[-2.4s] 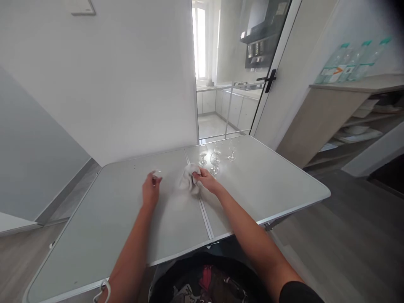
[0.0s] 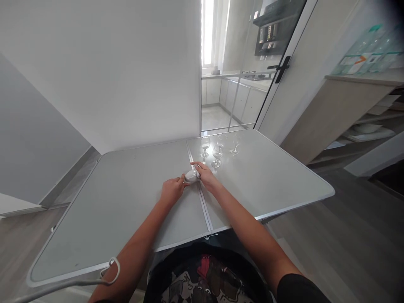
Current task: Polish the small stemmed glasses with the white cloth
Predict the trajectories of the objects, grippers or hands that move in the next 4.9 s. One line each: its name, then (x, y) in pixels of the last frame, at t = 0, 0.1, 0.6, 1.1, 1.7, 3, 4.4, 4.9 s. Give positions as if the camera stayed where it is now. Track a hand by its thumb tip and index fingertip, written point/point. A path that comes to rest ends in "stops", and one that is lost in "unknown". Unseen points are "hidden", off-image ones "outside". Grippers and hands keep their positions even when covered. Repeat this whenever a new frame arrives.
left hand: (186, 183)/(185, 176) (188, 183)/(186, 179) (187, 178)/(186, 189) (186, 182)/(183, 175) stops

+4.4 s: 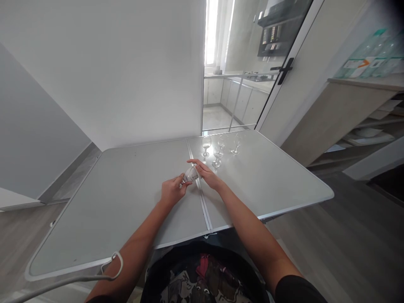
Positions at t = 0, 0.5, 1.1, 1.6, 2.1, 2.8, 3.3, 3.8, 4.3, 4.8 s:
small stemmed glass: (189, 176) (189, 175) (190, 175) (190, 176) (192, 176) (180, 167) (183, 171) (190, 174) (172, 171) (175, 174)
white cloth: (191, 173) (191, 173) (193, 173) (193, 173) (194, 173) (204, 155) (185, 163) (192, 165) (181, 173) (183, 179)
left hand: (189, 182)/(185, 176) (189, 182)/(185, 175) (190, 183)/(186, 176) (191, 182)/(189, 179) (190, 179)/(191, 186) (176, 169)/(186, 174) (183, 172)/(182, 182) (188, 178)/(185, 183) (170, 168)/(169, 165) (176, 170)/(173, 165)
right hand: (197, 164)/(188, 163) (198, 163)/(189, 165) (198, 162)/(192, 167) (198, 163)/(191, 168) (198, 166)/(190, 168) (210, 157)/(211, 145) (187, 175)/(180, 164) (197, 160)/(187, 164) (180, 176)/(174, 180) (179, 182)/(180, 180)

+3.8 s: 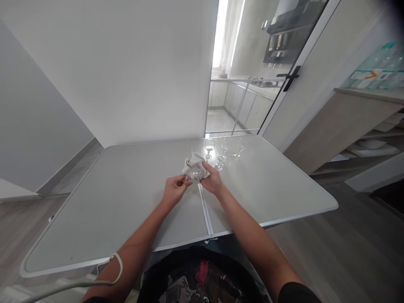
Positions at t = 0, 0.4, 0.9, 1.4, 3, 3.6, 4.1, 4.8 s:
small stemmed glass: (193, 176) (175, 172) (178, 175) (178, 174) (180, 176) (171, 174) (179, 177) (246, 154)
white cloth: (195, 167) (184, 175) (186, 181) (184, 178) hidden (196, 177) (191, 189) (242, 169)
left hand: (191, 180)/(187, 185) (173, 169)/(172, 165) (179, 171)/(176, 166) (178, 172)/(176, 164) (190, 182)/(176, 170) (183, 175)/(167, 167) (191, 182)/(176, 169) (200, 193)/(200, 190)
right hand: (201, 163)/(190, 166) (183, 177)/(177, 181) (181, 183)/(182, 181) (181, 183)/(185, 180) unknown

